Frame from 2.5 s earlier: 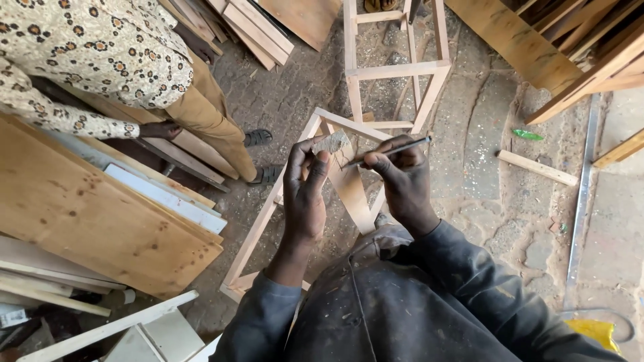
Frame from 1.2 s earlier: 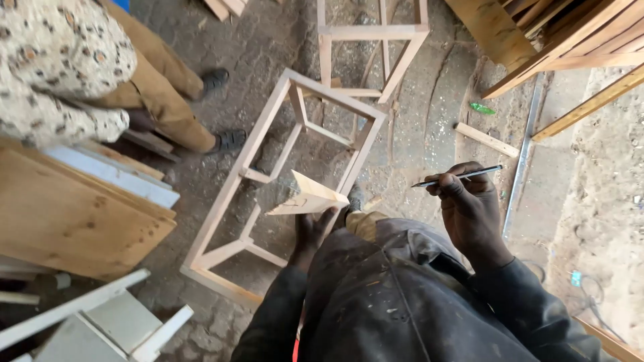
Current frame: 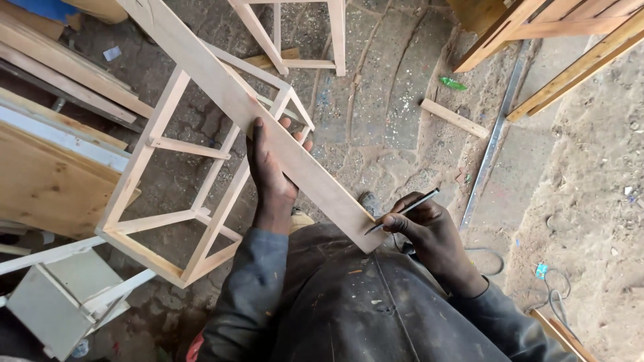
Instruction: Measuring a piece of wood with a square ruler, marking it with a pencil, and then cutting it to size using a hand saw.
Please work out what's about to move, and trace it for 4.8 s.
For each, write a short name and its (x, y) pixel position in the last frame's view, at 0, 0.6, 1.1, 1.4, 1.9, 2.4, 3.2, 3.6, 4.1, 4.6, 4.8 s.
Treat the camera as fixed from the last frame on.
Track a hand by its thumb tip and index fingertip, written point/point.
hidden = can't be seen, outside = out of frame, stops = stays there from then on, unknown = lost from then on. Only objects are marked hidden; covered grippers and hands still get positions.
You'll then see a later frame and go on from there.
long pale wooden plank: (257, 123) (243, 130) (223, 123) (220, 125) (203, 126) (211, 61) (336, 238) (328, 266) (314, 263) (189, 229) (163, 227)
striped pencil: (402, 211) (398, 199) (381, 195) (385, 202) (440, 221) (485, 149) (385, 240) (357, 258) (324, 281) (436, 190) (430, 206)
left hand: (257, 120)/(265, 124) (253, 132)/(263, 137) (237, 125)/(249, 133) (234, 127)/(249, 134) (225, 134)/(236, 135) (280, 143)/(268, 117) (291, 198)/(296, 181) (304, 226)/(264, 205) (254, 223)/(287, 211) (108, 215)/(147, 192) (77, 212)/(111, 183)
right hand: (383, 219)/(391, 215) (379, 207)/(385, 206) (364, 205)/(370, 203) (365, 209)/(372, 207) (418, 226)/(424, 225) (476, 154)/(477, 160) (392, 240)/(381, 228) (350, 274)/(348, 261) (312, 312)/(313, 285) (426, 207)/(427, 197) (420, 223)/(423, 214)

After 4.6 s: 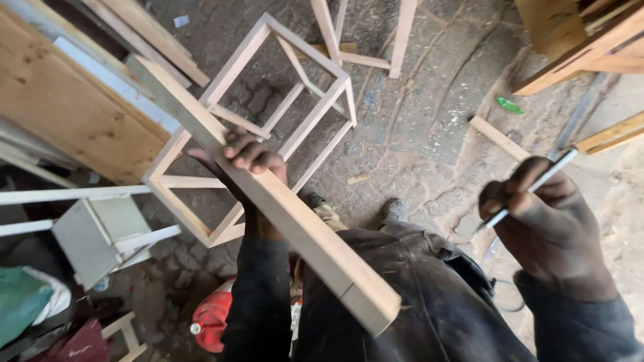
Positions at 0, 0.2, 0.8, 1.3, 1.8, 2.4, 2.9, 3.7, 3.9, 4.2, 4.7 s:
long pale wooden plank: (257, 184) (236, 176) (285, 118) (289, 130) (277, 141) (275, 150) (283, 145) (300, 86) (352, 82) (368, 93) (383, 102)
striped pencil: (527, 190) (511, 207) (474, 206) (438, 210) (423, 203) (408, 198) (410, 194) (520, 114) (548, 42) outside outside
left hand: (190, 155)/(234, 140) (167, 146)/(208, 124) (290, 89)/(281, 90) (290, 95)/(285, 110) (279, 115)/(280, 130) (277, 125)/(278, 141) (282, 118)/(284, 133) (335, 128)/(360, 147) (372, 148)/(373, 156) (383, 155)/(377, 144) (396, 162)/(385, 152)
right hand: (512, 205)/(514, 195) (496, 221)/(500, 214) (451, 216)/(457, 214) (416, 218)/(421, 215) (404, 212)/(412, 208) (390, 209)/(399, 205) (393, 208)/(402, 203) (490, 123)/(502, 116) (497, 53)/(514, 46) outside outside

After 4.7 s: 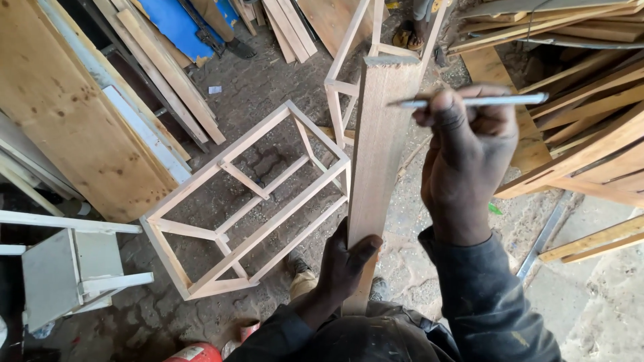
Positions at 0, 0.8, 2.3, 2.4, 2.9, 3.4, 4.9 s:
long pale wooden plank: (372, 191) (390, 203) (384, 209) (369, 204) (295, 212) (297, 177) (275, 166)
striped pencil: (468, 102) (521, 108) (592, 74) (563, 118) (509, 236) (502, 247) (495, 268)
left hand: (378, 241)/(371, 231) (392, 253)/(382, 242) (386, 255)/(386, 245) (370, 246)/(380, 260) (321, 238)/(327, 256) (283, 179)/(310, 192) (253, 158)/(275, 155)
right hand: (441, 93)/(454, 97) (495, 93)/(513, 100) (561, 61)/(570, 67) (542, 105)/(547, 116) (493, 226)/(495, 231) (487, 237)/(494, 245) (480, 260)/(483, 264)

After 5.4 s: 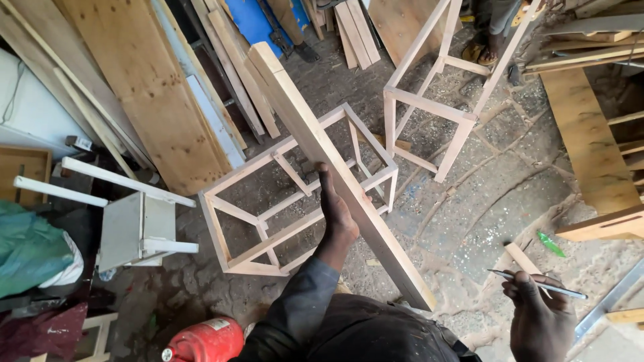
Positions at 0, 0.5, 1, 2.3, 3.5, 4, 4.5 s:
long pale wooden plank: (337, 173) (334, 191) (319, 212) (573, 61) outside outside outside
striped pencil: (538, 285) (534, 277) (505, 241) hidden hidden outside hidden
left hand: (319, 167)/(317, 166) (313, 175)/(313, 178) (296, 192)/(307, 198) (539, 49)/(548, 61) outside outside outside
right hand: (523, 275)/(526, 280) (521, 269)/(526, 273) (492, 235)/(494, 238) outside outside outside outside

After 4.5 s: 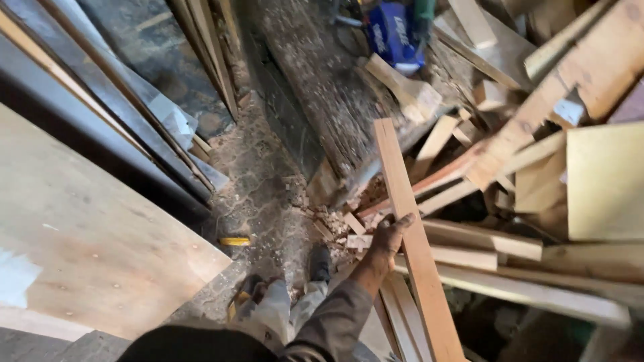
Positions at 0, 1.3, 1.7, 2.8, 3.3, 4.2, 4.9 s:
long pale wooden plank: (418, 246) (330, 72) (329, 60) (321, 68) stops
striped pencil: hidden hidden hidden (274, 109) (325, 116) (390, 124) (390, 108)
metal try square: hidden outside outside outside (369, 30) (375, 74) (367, 103)
left hand: (420, 217)/(407, 219) (247, 38)/(249, 52) outside outside outside/(380, 2) (374, 68)/(369, 74) (373, 98)/(377, 98)
right hand: (405, 338)/(409, 332) (378, 106)/(389, 121) (379, 130)/(382, 141) (286, 106)/(283, 111) (356, 81)/(348, 77) (387, 111)/(392, 123) (392, 101)/(392, 107)

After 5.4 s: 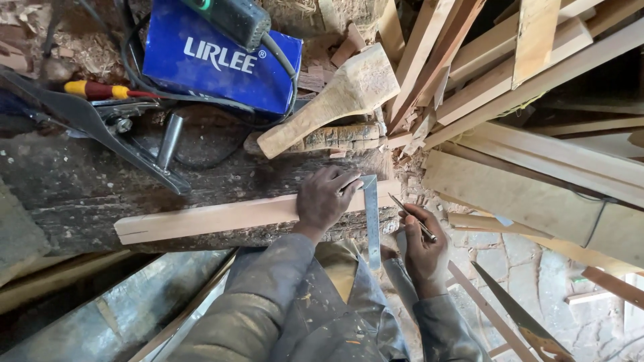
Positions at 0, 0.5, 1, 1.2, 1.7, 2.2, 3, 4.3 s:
long pale wooden plank: (258, 212) (258, 212) (258, 212) (258, 212) (258, 212) (258, 212) (286, 209) (327, 218)
striped pencil: (412, 217) (395, 211) (406, 184) (408, 176) (429, 179) (437, 253) (220, 219) hidden
metal try square: (371, 213) (372, 211) (374, 212) (375, 213) (374, 213) (337, 216) (121, 331) (243, 238)
left hand: (357, 183)/(356, 177) (359, 182)/(354, 177) (361, 181)/(359, 176) (360, 181)/(358, 176) (362, 184)/(356, 178) (318, 190)/(310, 185) outside (213, 254)/(195, 225)
right hand: (409, 216)/(406, 205) (395, 218)/(390, 203) (392, 184)/(391, 186) (405, 176)/(401, 173) (425, 179)/(418, 167) (431, 254)/(425, 236) (243, 244)/(223, 229) (359, 275)/(349, 258)

